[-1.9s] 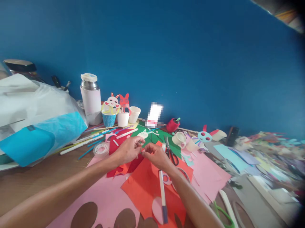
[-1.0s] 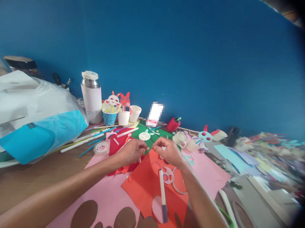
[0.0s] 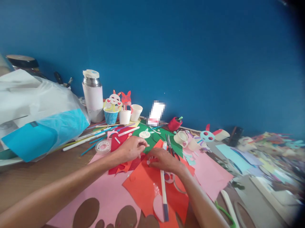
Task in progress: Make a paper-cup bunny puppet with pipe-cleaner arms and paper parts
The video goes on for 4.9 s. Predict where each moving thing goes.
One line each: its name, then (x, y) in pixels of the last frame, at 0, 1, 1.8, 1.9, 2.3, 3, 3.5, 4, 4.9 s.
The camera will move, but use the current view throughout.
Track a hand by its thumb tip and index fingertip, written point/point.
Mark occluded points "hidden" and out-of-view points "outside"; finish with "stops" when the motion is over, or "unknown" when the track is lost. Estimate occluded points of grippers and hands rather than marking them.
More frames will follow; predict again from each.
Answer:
small orange paper circle: (149, 161) (151, 154) (147, 148) stops
left hand: (144, 147)/(148, 149) (140, 149)/(145, 149) (144, 149)/(144, 152) (144, 149)/(145, 152) (145, 148)/(144, 150) (144, 150)/(146, 155) stops
right hand: (150, 164)/(146, 160) (152, 154)/(150, 156) (147, 151)/(147, 151) (147, 150)/(147, 151) (152, 146)/(151, 149) (152, 146)/(154, 150) (152, 147)/(154, 151) (153, 149)/(153, 152) (150, 149)/(151, 154)

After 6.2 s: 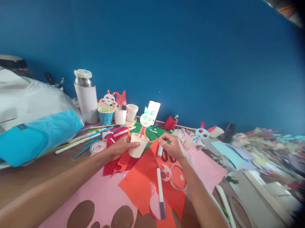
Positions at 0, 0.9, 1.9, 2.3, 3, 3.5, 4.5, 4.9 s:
right hand: (160, 139)/(161, 144) (161, 134)/(157, 137) (158, 134)/(157, 140) (158, 134)/(158, 139) (166, 131)/(157, 133) (160, 133)/(157, 136) (164, 131)/(157, 134) (159, 133)/(156, 135)

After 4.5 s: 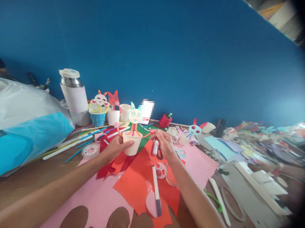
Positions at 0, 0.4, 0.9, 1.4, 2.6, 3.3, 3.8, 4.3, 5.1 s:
paper-cup bunny puppet: (132, 139) (133, 140) (133, 140) (131, 138) (134, 139) (134, 140) (135, 138) (139, 135) (142, 133)
left hand: (134, 142)/(136, 137) (135, 143)/(138, 139) (136, 143)/(138, 138) (133, 140)/(135, 135) (133, 142)/(134, 135) (132, 143)/(133, 137) (131, 142)/(133, 135) (129, 139)/(130, 133) (129, 140)/(130, 137)
right hand: (157, 130)/(151, 133) (152, 132)/(150, 134) (152, 132)/(150, 134) (158, 129)/(150, 131) (134, 147)/(135, 141) (135, 146)/(136, 143) (137, 144)/(138, 140) (139, 142)/(141, 137) (140, 142)/(144, 139)

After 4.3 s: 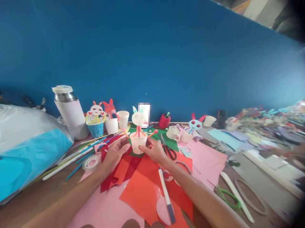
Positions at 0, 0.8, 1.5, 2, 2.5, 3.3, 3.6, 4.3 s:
paper-cup bunny puppet: (139, 139) (142, 137) (140, 138) (141, 138) (135, 146) (136, 147) (137, 147) (142, 152)
small orange paper circle: (156, 132) hidden hidden hidden (151, 134) (149, 134) (150, 134) (152, 138)
left hand: (130, 145)/(130, 139) (130, 146)/(130, 143) (130, 146)/(131, 141) (133, 148)/(134, 140) (132, 145)/(132, 145) (131, 148)/(130, 155) (131, 152)/(128, 160) (128, 164)/(128, 171)
right hand: (141, 147)/(141, 141) (142, 146)/(146, 143) (143, 150)/(146, 144) (141, 146)/(145, 140) (138, 149)/(140, 148) (140, 145)/(143, 148) (142, 144)/(146, 148) (135, 175)/(134, 177)

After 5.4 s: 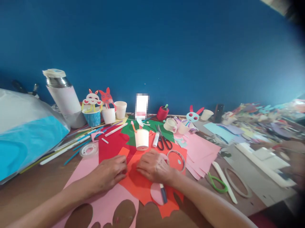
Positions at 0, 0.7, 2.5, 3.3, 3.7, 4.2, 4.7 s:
black-handled scissors: (163, 140) (163, 140) (149, 140) (123, 169) (125, 169) (127, 164) (120, 167)
orange paper strip: (123, 154) (123, 154) (123, 154) (118, 169) (121, 165) (123, 161) (109, 151)
left hand: (127, 172)/(124, 178) (113, 165)/(109, 167) (114, 175)/(110, 174) (116, 157)/(118, 155) (120, 161)/(118, 169) (122, 161)/(118, 164) (106, 151)/(101, 153)
right hand: (138, 169)/(139, 168) (153, 143)/(152, 147) (153, 143)/(151, 138) (126, 174)/(128, 165) (126, 173)/(128, 165) (125, 173)/(129, 161) (130, 168)/(130, 159)

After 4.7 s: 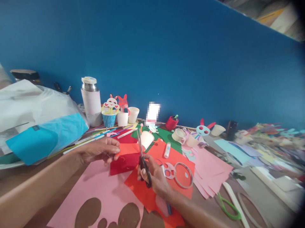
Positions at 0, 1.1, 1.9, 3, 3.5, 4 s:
orange paper strip: (128, 149) (133, 137) stops
left hand: (122, 150)/(117, 151) (135, 148)/(132, 150) (135, 150)/(132, 152) stops
right hand: (142, 169)/(141, 161) (141, 174)/(137, 165) stops

